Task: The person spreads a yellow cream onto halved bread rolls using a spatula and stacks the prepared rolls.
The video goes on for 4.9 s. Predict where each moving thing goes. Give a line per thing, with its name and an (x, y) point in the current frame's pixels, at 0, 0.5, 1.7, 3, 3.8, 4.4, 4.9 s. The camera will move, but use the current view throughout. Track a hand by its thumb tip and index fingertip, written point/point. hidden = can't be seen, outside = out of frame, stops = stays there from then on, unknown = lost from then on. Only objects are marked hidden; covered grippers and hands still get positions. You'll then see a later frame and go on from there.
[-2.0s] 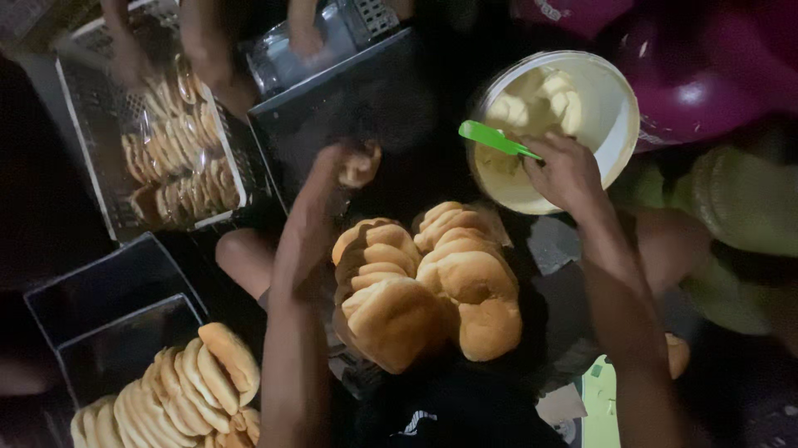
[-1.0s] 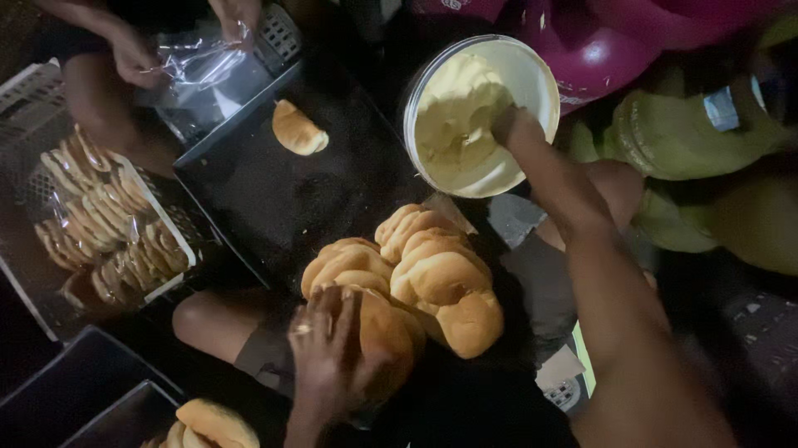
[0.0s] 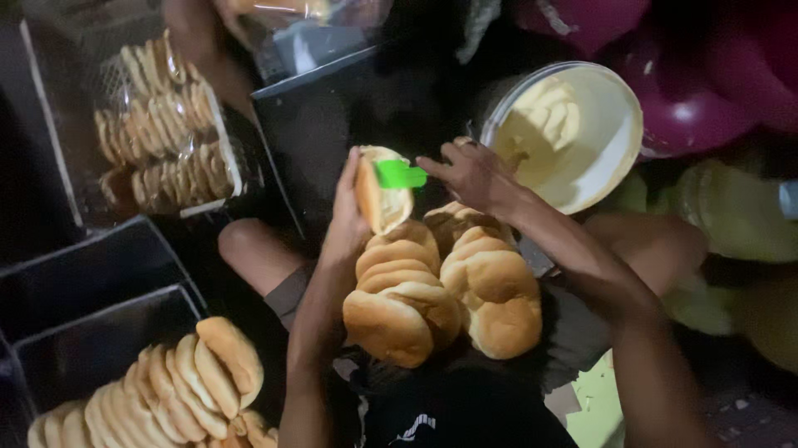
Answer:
green spatula: (404, 175) (449, 166) (577, 109) (410, 180) (519, 136) (547, 145) (519, 174)
halved bread roll: (382, 189) (352, 157) (378, 113) hidden hidden hidden hidden
halved bread roll: (387, 329) (387, 329) (383, 336) (366, 183) (357, 157) (389, 96) (389, 96)
halved bread roll: (426, 309) (426, 309) (426, 309) (426, 309) (426, 309) (426, 309) (394, 285)
left hand: (350, 151)/(383, 152) (344, 150)/(355, 140) (408, 341)/(364, 296) (362, 162)/(378, 162) (367, 166)/(366, 143) (378, 243)/(356, 218) (376, 295)/(361, 266)
right hand: (443, 180)/(420, 161) (488, 179)/(484, 159) (572, 159)/(571, 146) (456, 172)/(425, 156) (540, 154)/(535, 132) (568, 166)/(570, 150) (536, 185)/(538, 178)

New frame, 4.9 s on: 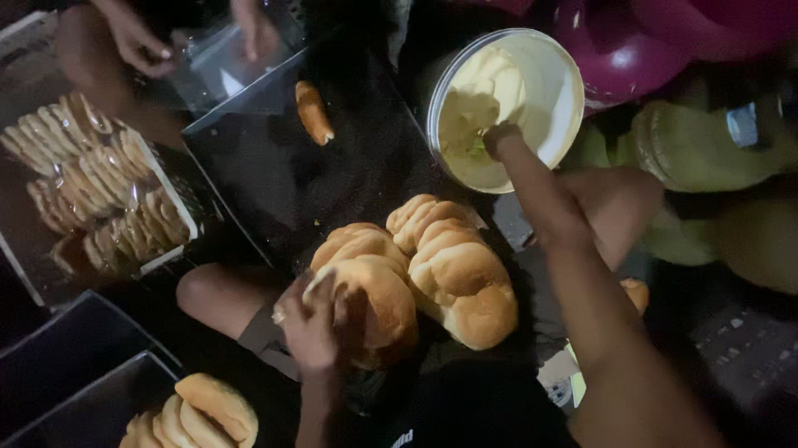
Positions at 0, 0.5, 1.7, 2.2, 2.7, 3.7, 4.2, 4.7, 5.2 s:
green spatula: (478, 143) (474, 142) (364, 167) (428, 121) (448, 119) (483, 145) (393, 165) (365, 165) (435, 131)
halved bread roll: (370, 305) (354, 251) (334, 184) (276, 156) (307, 128) hidden hidden hidden hidden
halved bread roll: hidden (377, 325) (377, 325) (377, 325) (377, 325) (367, 315) (335, 196) (314, 171) (294, 173)
left hand: (360, 307)/(338, 282) (358, 279)/(344, 231) (306, 177)/(330, 164) (293, 156)/(286, 145) (311, 152)/(297, 140) (363, 327)/(363, 278) (274, 168)/(342, 156) (310, 167)/(325, 154) (308, 163)/(295, 146)
right hand: (496, 151)/(497, 144) (505, 143)/(488, 135) (415, 161)/(383, 146) (466, 141)/(456, 118) (480, 131)/(476, 115) (500, 142)/(492, 143) (431, 165)/(416, 151) (415, 172)/(378, 149) (471, 144)/(458, 121)

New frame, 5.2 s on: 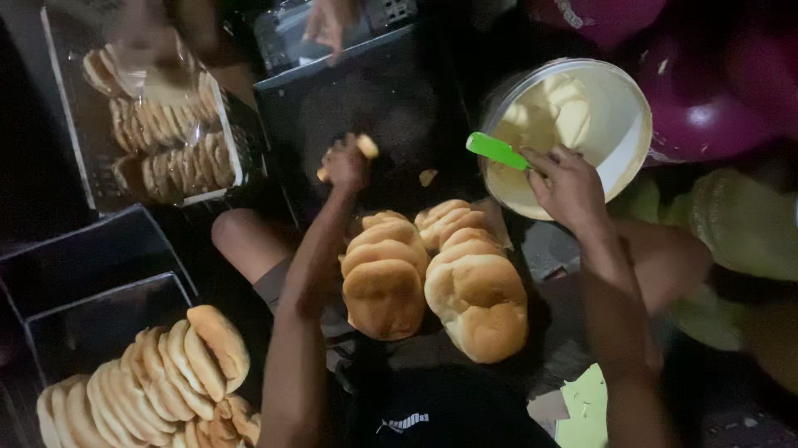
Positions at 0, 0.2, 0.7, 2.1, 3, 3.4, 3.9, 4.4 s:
green spatula: (497, 151) (496, 156) (453, 178) (527, 164) (432, 185) (526, 145) (539, 158) (531, 157)
halved bread roll: (352, 154) (359, 147) (378, 103) hidden hidden hidden hidden hidden
halved bread roll: (383, 299) (383, 299) (383, 299) (334, 197) (359, 152) (364, 148) (380, 106) (380, 106)
left hand: (367, 148)/(360, 130) (379, 153)/(372, 140) (385, 228)/(373, 191) (283, 182)/(314, 168) (371, 144)/(378, 135) (376, 150)/(371, 130) (390, 152)/(379, 138) (400, 307)/(401, 263)
right hand: (530, 172)/(523, 147) (522, 176)/(520, 155) (486, 188)/(482, 179) (554, 175)/(547, 164) (481, 203)/(454, 162) (551, 168)/(547, 143) (559, 180)/(564, 163) (548, 154)/(551, 150)

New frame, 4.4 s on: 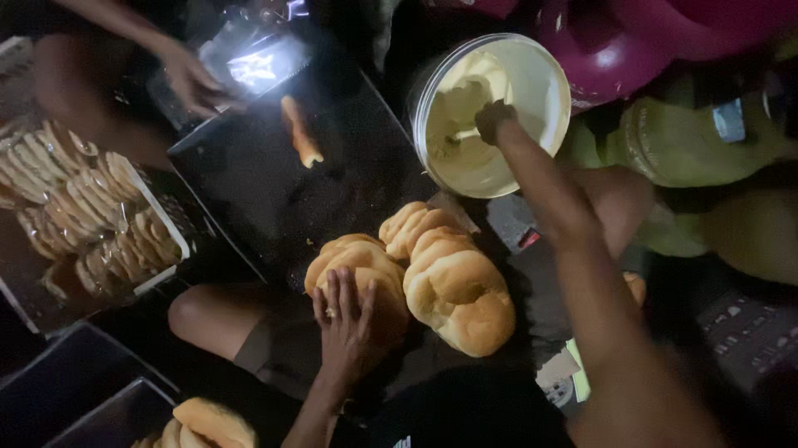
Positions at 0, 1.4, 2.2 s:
green spatula: (468, 132) (360, 178) (436, 147)
halved bread roll: (367, 302) (318, 198) (300, 182)
left hand: (390, 322)/(375, 280) (305, 190)/(325, 172) (319, 182)/(316, 175)
right hand: (482, 125)/(484, 119) (422, 177)/(381, 160) (473, 161)/(465, 138)

